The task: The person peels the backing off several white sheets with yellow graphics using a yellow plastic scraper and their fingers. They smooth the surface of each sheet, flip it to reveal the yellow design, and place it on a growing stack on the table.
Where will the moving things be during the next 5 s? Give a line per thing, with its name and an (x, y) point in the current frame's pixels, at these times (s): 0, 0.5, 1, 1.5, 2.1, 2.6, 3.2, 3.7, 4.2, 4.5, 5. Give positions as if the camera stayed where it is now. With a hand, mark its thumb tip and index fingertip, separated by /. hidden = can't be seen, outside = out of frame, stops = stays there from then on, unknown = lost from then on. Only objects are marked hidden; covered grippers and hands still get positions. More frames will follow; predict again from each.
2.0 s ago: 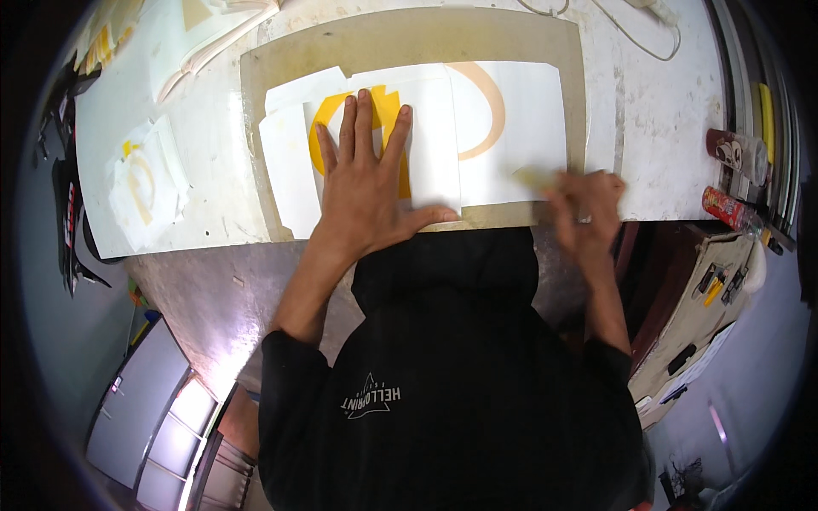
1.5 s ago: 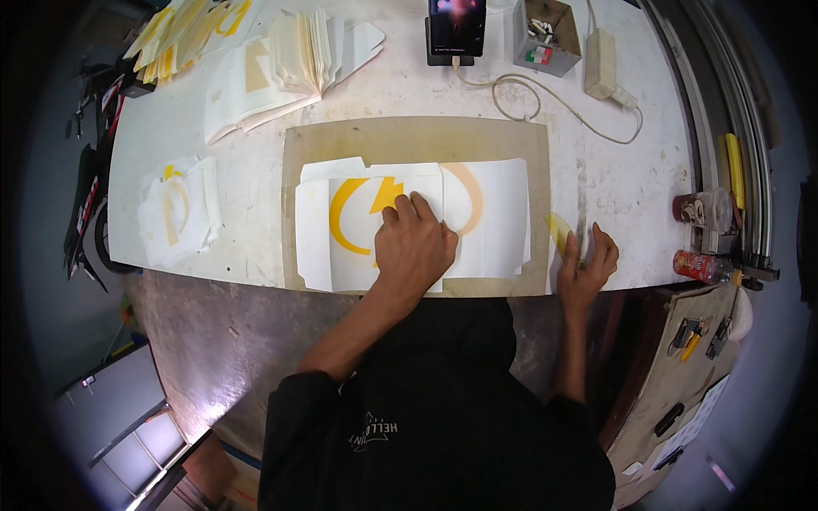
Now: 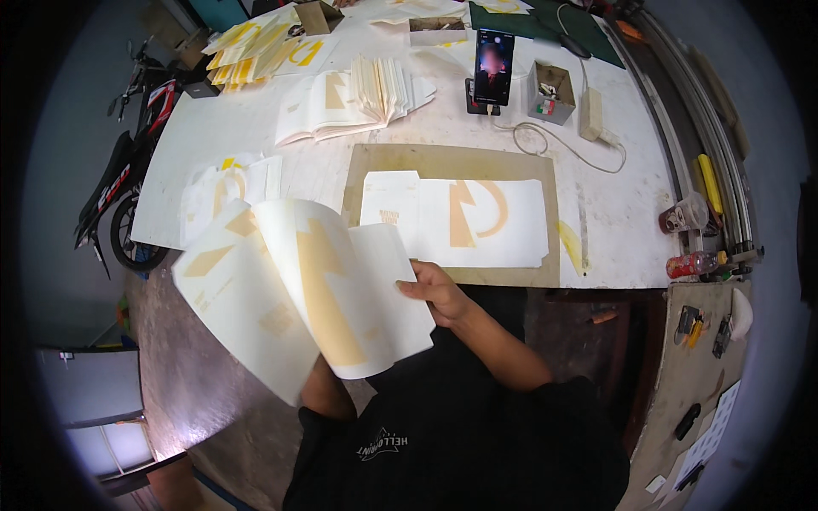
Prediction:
white sheet with yellow logo: (307, 291) (348, 225) (299, 105) (336, 99) stops
white sheet with yellow logo: (454, 218) (454, 218) (454, 218) (454, 218) (454, 218) (481, 193) (451, 206) (448, 200) stops
left hand: (287, 266)/(311, 237) (270, 274)/(287, 237) (244, 140)/(243, 145) (343, 111)/(331, 101) (466, 221)/(466, 207) (476, 244)/(478, 232) (472, 229)/(466, 210) stops
right hand: (403, 277)/(382, 265) (409, 212)/(403, 201) (342, 80)/(350, 73) (372, 86)/(378, 67) (547, 224)/(562, 218) (535, 238)/(543, 248) (485, 257)/(496, 244) (499, 244)/(501, 226) (499, 237)/(502, 219) stops

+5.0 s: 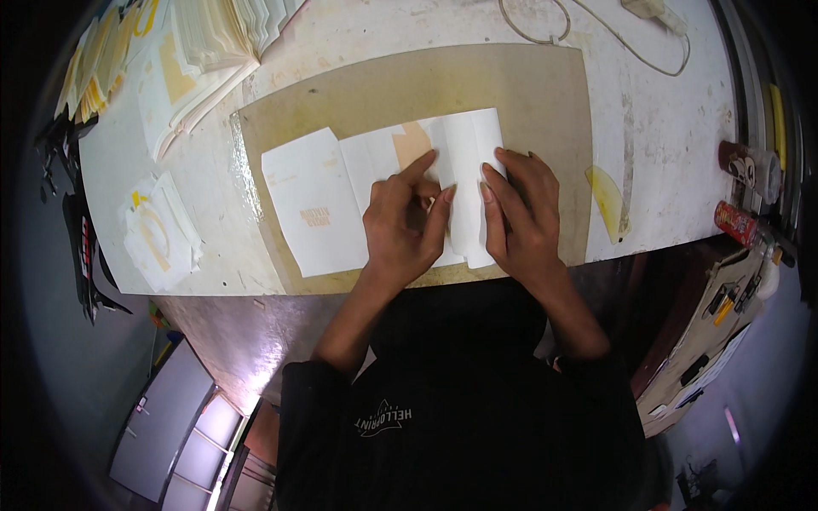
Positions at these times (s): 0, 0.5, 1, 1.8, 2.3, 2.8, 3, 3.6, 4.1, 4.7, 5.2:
yellow plastic scraper: (607, 202) (607, 202) (607, 202) (607, 202) (594, 205) (578, 209) (603, 193) (550, 241) (527, 255) (495, 160) (586, 272)
white sheet with yellow logo: (383, 195) (387, 196) (386, 198) (387, 197) (390, 187) (389, 184) (386, 176) (378, 171) (389, 184) stops
left hand: (442, 191)/(433, 159) (442, 194)/(448, 172) (443, 195)/(447, 165) (460, 210)/(444, 159) (466, 215)/(441, 151) (465, 235)/(443, 147) (460, 238)/(434, 149) (462, 242)/(433, 148) (467, 239)/(439, 153) unknown
right hand: (488, 195)/(488, 170) (489, 179)/(489, 146) (485, 183)/(485, 140) (494, 184)/(485, 141) (550, 240)/(575, 182) (587, 218)/(602, 198) (595, 201)/(614, 186) (521, 238)/(527, 212) (537, 240)/(539, 215) (518, 141)/(519, 112) (600, 215)/(615, 199)

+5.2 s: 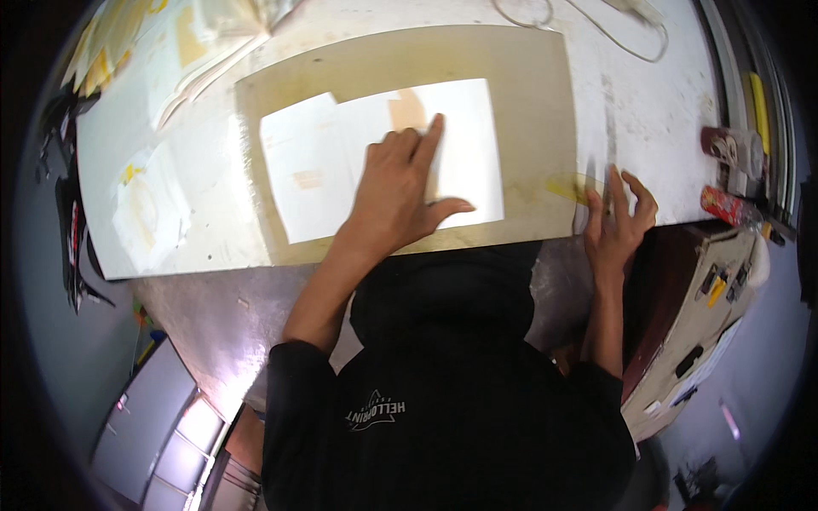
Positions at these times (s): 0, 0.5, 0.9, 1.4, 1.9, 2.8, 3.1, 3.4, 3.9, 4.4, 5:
white sheet with yellow logo: (381, 160) (383, 158) (432, 154) (437, 149) (437, 149) (438, 147) (443, 148) (437, 153) (352, 178) (345, 179) (342, 179)
left hand: (467, 210)/(438, 120) (460, 171)/(419, 108) (397, 178)/(395, 153) (397, 184)/(398, 161) (398, 183)/(397, 161) (397, 182)/(396, 160) (396, 183)/(395, 162) (398, 180)/(394, 145) (404, 177)/(396, 139) (407, 179)/(395, 139) (405, 183)/(390, 143)
right hand: (588, 190)/(603, 172) (485, 198)/(491, 186) (545, 187)/(544, 186) (530, 224)/(565, 154) (547, 214)/(566, 167) (543, 217)/(564, 166) (561, 195)/(563, 172) (543, 200)/(556, 165) (422, 160)/(424, 122) (401, 155)/(399, 122) (392, 168)/(394, 127)

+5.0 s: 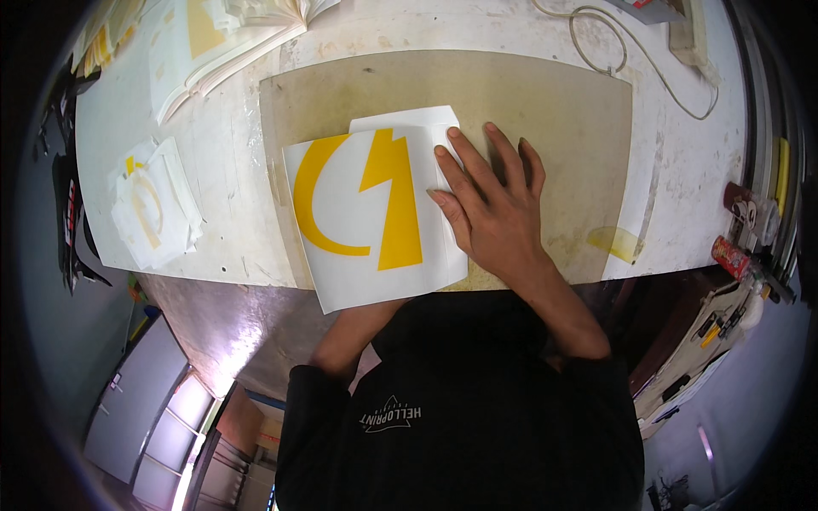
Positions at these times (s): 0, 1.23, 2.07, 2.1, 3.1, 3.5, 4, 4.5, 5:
yellow plastic scraper: (615, 243) (615, 243) (615, 243) (615, 243) (626, 244) (464, 224) (530, 110) (561, 130) (563, 138)
white sheet with yellow logo: (380, 207) (379, 201) (371, 203) (372, 203) (371, 190) (370, 188) (371, 187) (363, 185) (354, 193)
left hand: (445, 215)/(436, 172) (301, 250)/(260, 221) (429, 222)/(398, 163) (429, 222)/(398, 162) (433, 217)/(398, 155) (427, 214)/(396, 153) (442, 200)/(395, 157) (454, 178)/(422, 164) (397, 173)/(393, 189)
right hand: (435, 200)/(443, 157) (436, 201)/(435, 159) (462, 176)/(450, 160) (465, 169)/(453, 154) (621, 246)/(639, 245) (488, 218)/(495, 210) (541, 114)/(554, 98) (566, 126)/(596, 105) (556, 135)/(583, 105)

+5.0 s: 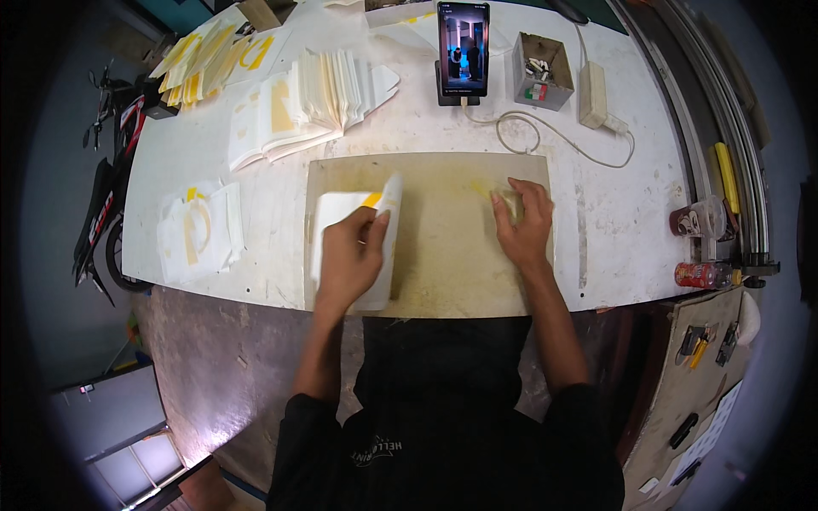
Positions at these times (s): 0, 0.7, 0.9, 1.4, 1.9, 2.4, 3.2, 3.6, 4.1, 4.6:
white sheet with yellow logo: (355, 245) (313, 223) (257, 151) (275, 73) (299, 99) (279, 106) stops
bunch of white sheets with yellow logos: (201, 233) (201, 233) (201, 233) (201, 233) (201, 233) (201, 233) (210, 238) (241, 218) (382, 217) (423, 234)
left hand: (381, 217)/(379, 231) (246, 262)/(257, 232) (217, 232)/(225, 200) (325, 101)/(301, 102) (354, 145)/(343, 127) (240, 234)/(217, 230) (234, 240)/(214, 239) (234, 240)/(212, 241) (254, 237)/(232, 228) (459, 312)/(447, 240)
right hand: (492, 203)/(507, 178) (361, 217)/(364, 213) (288, 130)/(297, 128) (278, 62)/(288, 58) (344, 82)/(344, 66) (265, 173)/(265, 153) (234, 201)/(245, 200) (263, 204)/(275, 201) (486, 203)/(486, 201) (523, 222)/(519, 228)

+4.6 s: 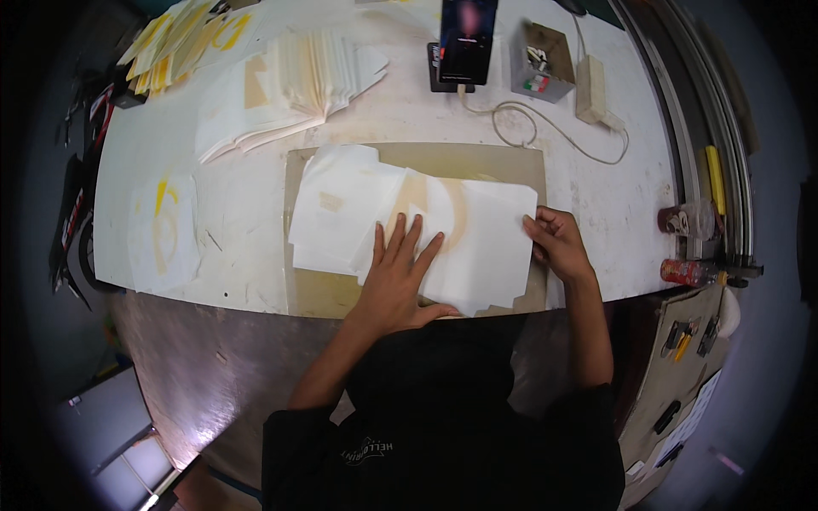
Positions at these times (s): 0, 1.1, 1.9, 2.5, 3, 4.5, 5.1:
bunch of white sheets with yellow logos: (415, 230) (410, 222) (413, 229) (423, 227) (431, 243) (442, 232) (437, 264)
left hand: (454, 311)/(442, 237) (431, 275)/(434, 264) (378, 225)/(366, 191) (363, 205)/(323, 158) (321, 192)/(325, 187) (333, 292)/(318, 278) (330, 280)/(313, 277)
right hand: (521, 219)/(515, 225) (524, 215)/(514, 224) (503, 233)/(505, 218) (506, 236)/(506, 221) (527, 239)/(526, 222) (519, 253)/(519, 247) (521, 257)/(520, 245)

